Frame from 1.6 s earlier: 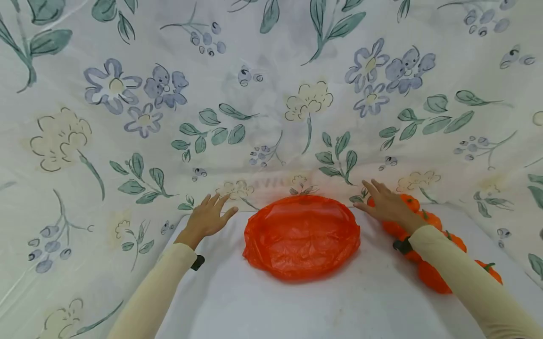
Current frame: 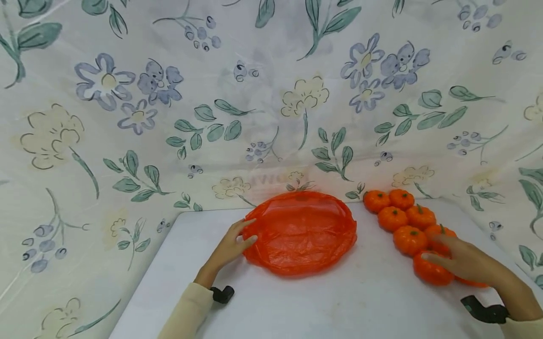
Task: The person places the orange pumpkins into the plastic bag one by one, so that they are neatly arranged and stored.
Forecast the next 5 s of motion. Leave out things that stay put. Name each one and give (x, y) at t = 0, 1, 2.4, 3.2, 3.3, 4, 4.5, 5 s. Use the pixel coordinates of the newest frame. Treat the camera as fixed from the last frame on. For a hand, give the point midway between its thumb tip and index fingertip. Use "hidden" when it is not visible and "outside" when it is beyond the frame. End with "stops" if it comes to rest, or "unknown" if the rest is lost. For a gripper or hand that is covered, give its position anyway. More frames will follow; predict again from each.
small orange pumpkin: (433, 268) (429, 266) (396, 239) (348, 215) (343, 214) (311, 211) (295, 218) (285, 219)
right hand: (410, 246) (410, 265) (379, 239) (330, 215) (326, 214) (293, 212) (278, 218) (268, 218)

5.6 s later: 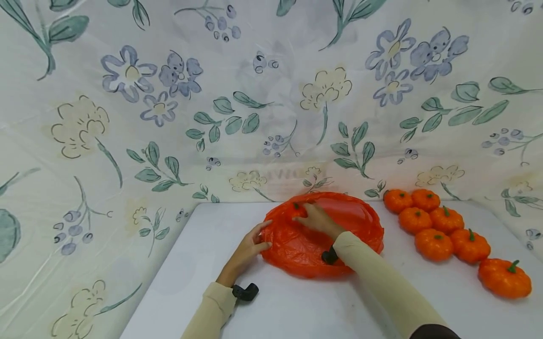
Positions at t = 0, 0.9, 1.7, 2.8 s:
right hand: (280, 211) (282, 211) (292, 212) (340, 224)

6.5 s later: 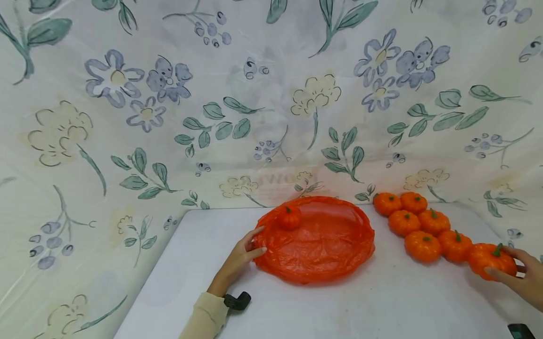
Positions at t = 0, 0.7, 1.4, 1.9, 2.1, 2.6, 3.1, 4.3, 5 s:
small orange pumpkin: hidden (422, 234) (349, 220) (330, 208) (323, 209) (303, 216) (285, 226) (280, 235) (281, 235)

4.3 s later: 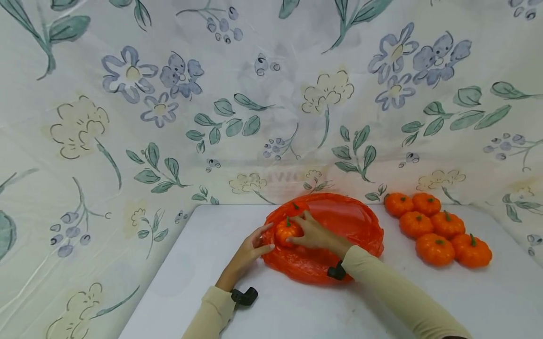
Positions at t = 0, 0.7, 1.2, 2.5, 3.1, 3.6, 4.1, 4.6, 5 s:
right hand: (273, 228) (279, 222) (315, 219) (406, 221) (434, 223) (455, 229) (460, 240) stops

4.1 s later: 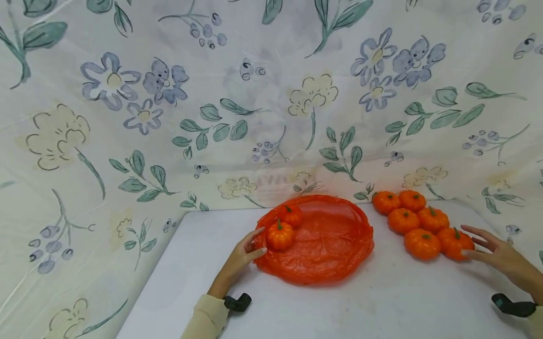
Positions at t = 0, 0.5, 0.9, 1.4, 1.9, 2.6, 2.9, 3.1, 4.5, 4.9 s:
small orange pumpkin: (456, 244) (455, 243) (456, 243) (457, 242) (465, 237) (434, 217) (417, 216) (402, 213) (303, 213) (305, 217)
right hand: (444, 234) (442, 238) (442, 237) (445, 236) (454, 232) (422, 215) (404, 213) (388, 211) (289, 211) (291, 213)

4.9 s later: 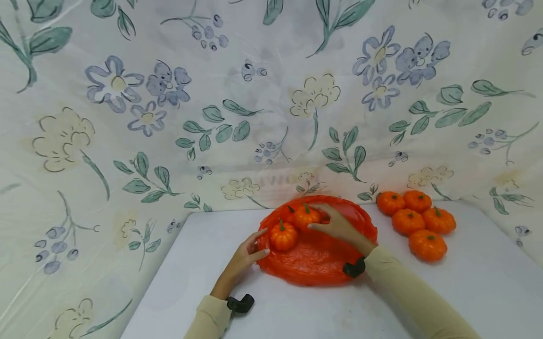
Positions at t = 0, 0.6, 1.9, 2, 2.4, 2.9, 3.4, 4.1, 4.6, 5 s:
small orange pumpkin: (307, 218) (317, 213) (317, 215) stops
right hand: (294, 214) (304, 210) (307, 213) (307, 212) (308, 214) (309, 214) (311, 214) (315, 215) (346, 214) (395, 216)

